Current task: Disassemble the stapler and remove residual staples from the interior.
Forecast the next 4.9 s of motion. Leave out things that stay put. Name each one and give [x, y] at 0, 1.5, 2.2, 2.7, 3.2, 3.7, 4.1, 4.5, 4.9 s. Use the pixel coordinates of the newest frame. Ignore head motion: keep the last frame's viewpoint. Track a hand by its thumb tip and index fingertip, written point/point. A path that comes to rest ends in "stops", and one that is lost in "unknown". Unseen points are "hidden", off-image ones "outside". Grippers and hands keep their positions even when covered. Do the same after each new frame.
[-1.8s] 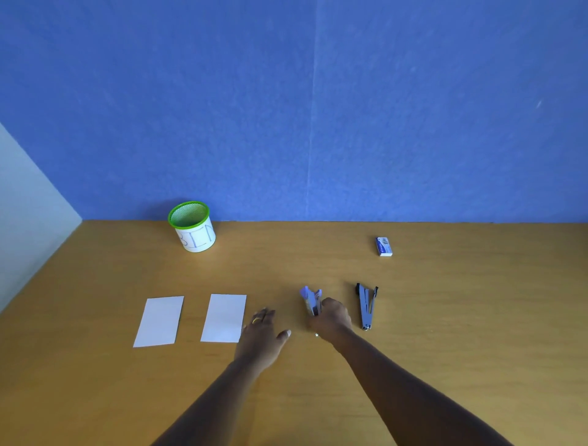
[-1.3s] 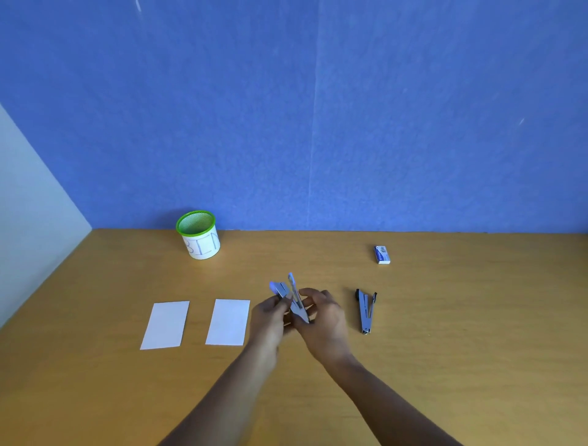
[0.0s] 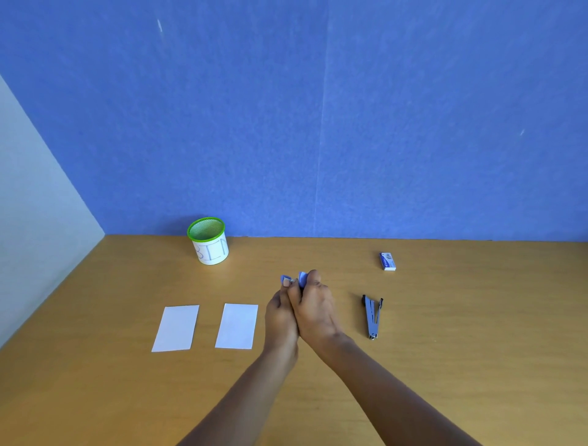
light blue stapler: [294, 287] [287, 304] [304, 292] [302, 306] [294, 309] [291, 309] stops
left hand: [288, 280]/[308, 289] [256, 272]/[278, 286] [267, 299]/[284, 298] [294, 300]/[310, 308] [295, 289]/[309, 294] [295, 288]/[304, 295] stops
right hand: [290, 275]/[300, 289] [306, 265]/[309, 282] [343, 268]/[331, 267] [327, 267]/[314, 270] [306, 265]/[296, 267] [299, 269]/[299, 253] [296, 279]/[295, 264] [294, 287]/[293, 279] [300, 286]/[301, 282]

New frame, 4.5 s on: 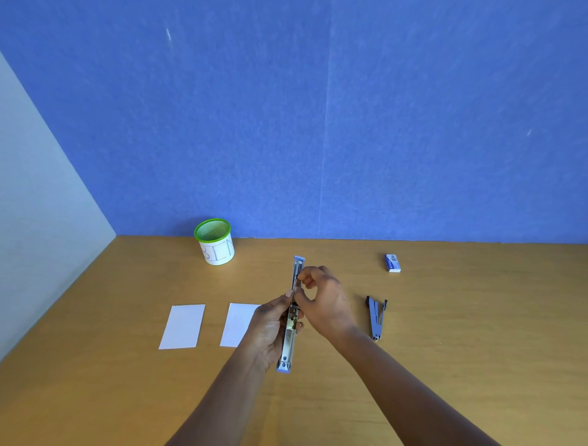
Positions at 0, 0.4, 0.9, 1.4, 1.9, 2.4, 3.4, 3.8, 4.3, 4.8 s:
left hand: [297, 292]/[307, 296] [298, 292]/[306, 298] [294, 290]/[305, 296] [292, 285]/[302, 304] [289, 286]/[299, 303] [289, 287]/[296, 306] [293, 281]/[308, 289] [295, 280]/[312, 287] stops
right hand: [296, 287]/[295, 279] [302, 286]/[303, 282] [297, 290]/[297, 273] [297, 297]/[293, 295] [295, 298]/[298, 307] [294, 299]/[299, 310] [300, 271]/[299, 258] [303, 269]/[302, 262] [304, 270]/[304, 264] [317, 267]/[311, 264]

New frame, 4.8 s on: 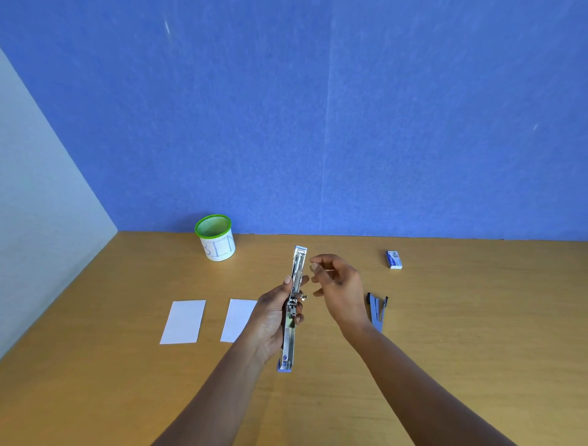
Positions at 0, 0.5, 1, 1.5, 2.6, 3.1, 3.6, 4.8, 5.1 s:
light blue stapler: [292, 308] [305, 283] [308, 298] [284, 294] [282, 295] [286, 304] [282, 302] [291, 298] [277, 296]
left hand: [294, 276]/[311, 281] [307, 280]/[312, 282] [306, 298]/[306, 305] [293, 278]/[300, 282] [286, 273]/[299, 277] [289, 284]/[302, 289] [285, 280]/[298, 285] [290, 275]/[300, 273] [274, 277]/[286, 276]
right hand: [316, 264]/[310, 261] [308, 291]/[293, 286] [304, 304]/[291, 294] [300, 292]/[295, 287] [290, 299]/[293, 288] [291, 295]/[294, 294] [291, 294]/[288, 289] [311, 296]/[293, 289] [299, 303]/[291, 298]

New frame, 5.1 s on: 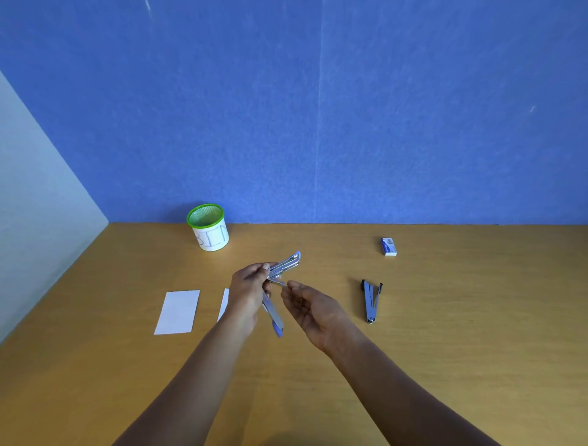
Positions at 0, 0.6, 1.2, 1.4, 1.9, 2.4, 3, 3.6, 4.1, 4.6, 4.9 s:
light blue stapler: [270, 285] [274, 304] [287, 311] [286, 311] [285, 315] [287, 316] [286, 318] [290, 315] [290, 314] [287, 309] [282, 307]
small metal staples: [286, 287] hidden hidden hidden hidden hidden hidden [338, 290] [337, 288] hidden hidden
left hand: [267, 266]/[279, 265] [270, 295]/[278, 297] [286, 300]/[293, 305] [285, 302]/[292, 307] [284, 307]/[292, 311] [286, 306]/[294, 311] [285, 308]/[292, 313] [289, 305]/[296, 308] [289, 304]/[297, 308] [282, 297]/[293, 300] [276, 296]/[285, 295]
right hand: [292, 291]/[284, 286] [366, 308]/[365, 305] [378, 307]/[389, 306] [377, 309]/[375, 308] [335, 315]/[349, 293] [354, 322]/[344, 316] [349, 315]/[348, 319] [341, 294]/[338, 289] [339, 291]/[334, 284] [319, 323]/[312, 316] [295, 330]/[292, 312]

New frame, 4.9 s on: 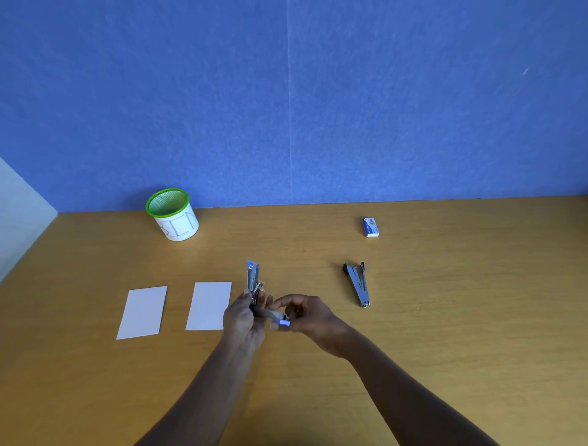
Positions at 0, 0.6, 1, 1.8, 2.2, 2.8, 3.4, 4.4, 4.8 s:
light blue stapler: [256, 303] [268, 298] [265, 298] [272, 307] [273, 313] [273, 313] [272, 316] [274, 321] [276, 321]
left hand: [251, 291]/[260, 289] [276, 288]/[276, 288] [269, 282]/[277, 285] [272, 280]/[290, 284] [275, 274]/[292, 280] [274, 273]/[289, 281] [276, 278]/[289, 285] [279, 283]/[291, 293] [269, 286]/[285, 286]
right hand: [271, 329]/[268, 310] [283, 311]/[278, 302] [278, 311]/[274, 299] [280, 270]/[277, 277] [288, 261]/[291, 261] [283, 270]/[281, 265] [281, 277]/[281, 277] [286, 281]/[283, 277] [286, 282]/[291, 299]

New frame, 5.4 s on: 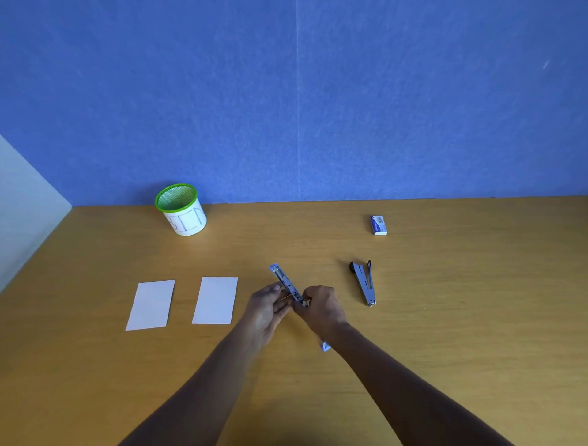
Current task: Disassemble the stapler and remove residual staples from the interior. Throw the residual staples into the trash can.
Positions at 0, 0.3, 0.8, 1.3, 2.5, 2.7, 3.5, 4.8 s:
light blue stapler: [299, 301] [318, 295] [322, 304] stops
left hand: [279, 290]/[291, 286] [277, 295]/[284, 293] [275, 299]/[288, 303] [273, 302]/[285, 306] [154, 208]/[146, 205] [155, 206]/[147, 202] [160, 211]/[157, 206] [279, 262]/[272, 258]
right hand: [294, 298]/[303, 303] [316, 292]/[325, 295] [314, 295]/[326, 299] [310, 303]/[298, 296] [181, 197]/[185, 196] [168, 189]/[173, 191] [170, 190]/[162, 188] [367, 227]/[365, 216]

